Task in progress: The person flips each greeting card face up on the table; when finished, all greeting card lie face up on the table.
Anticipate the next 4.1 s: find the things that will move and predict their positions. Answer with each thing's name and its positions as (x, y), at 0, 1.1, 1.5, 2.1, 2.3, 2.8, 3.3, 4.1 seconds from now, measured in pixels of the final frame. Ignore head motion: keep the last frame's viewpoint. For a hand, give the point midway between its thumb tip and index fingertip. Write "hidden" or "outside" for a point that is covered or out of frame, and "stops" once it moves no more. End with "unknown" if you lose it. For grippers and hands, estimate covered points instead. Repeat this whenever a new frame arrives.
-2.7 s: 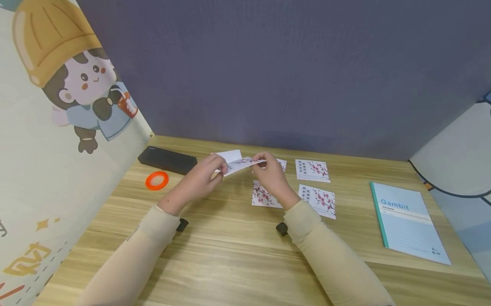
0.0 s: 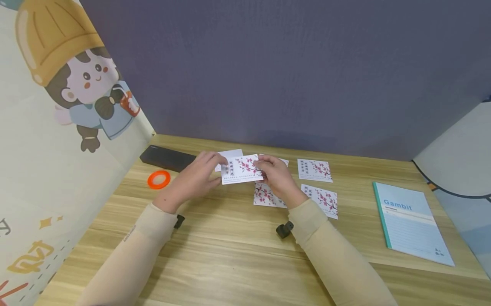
white greeting card with pink blossom print: (242, 169) (230, 183) (227, 188) stops
left hand: (224, 172) (218, 176) (216, 182) (214, 184) (214, 184) (215, 177) (220, 164) (222, 164)
right hand: (257, 160) (247, 176) (243, 182) (242, 185) (242, 185) (241, 184) (245, 169) (245, 160)

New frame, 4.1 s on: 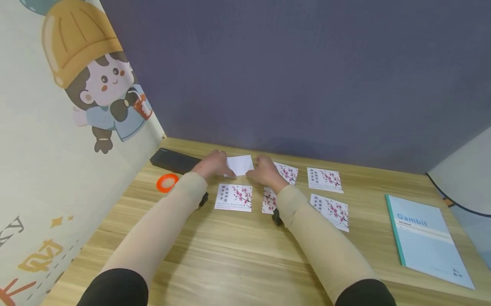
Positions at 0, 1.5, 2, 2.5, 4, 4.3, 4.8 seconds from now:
white greeting card with pink blossom print: (239, 166) (239, 167) (239, 166) (240, 159) (245, 149) (246, 152) (244, 157)
left hand: (231, 169) (228, 165) (229, 163) (228, 151) (230, 153) (231, 156) (231, 162)
right hand: (254, 166) (251, 173) (254, 170) (254, 159) (260, 152) stops

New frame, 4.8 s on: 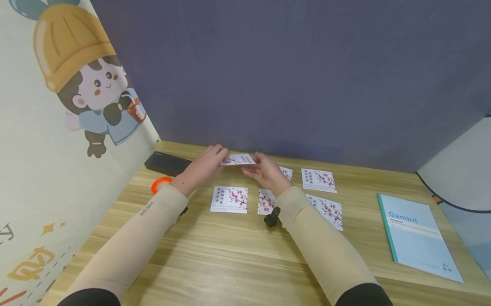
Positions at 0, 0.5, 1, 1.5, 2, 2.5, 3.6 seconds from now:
white greeting card with pink blossom print: (239, 159) (238, 162) (237, 164) (237, 160) (235, 160) (234, 166) (236, 171)
left hand: (225, 165) (223, 167) (222, 170) (226, 161) (223, 152) (225, 160) (227, 170)
right hand: (255, 156) (251, 159) (250, 163) (252, 160) (250, 159) (251, 166) (247, 171)

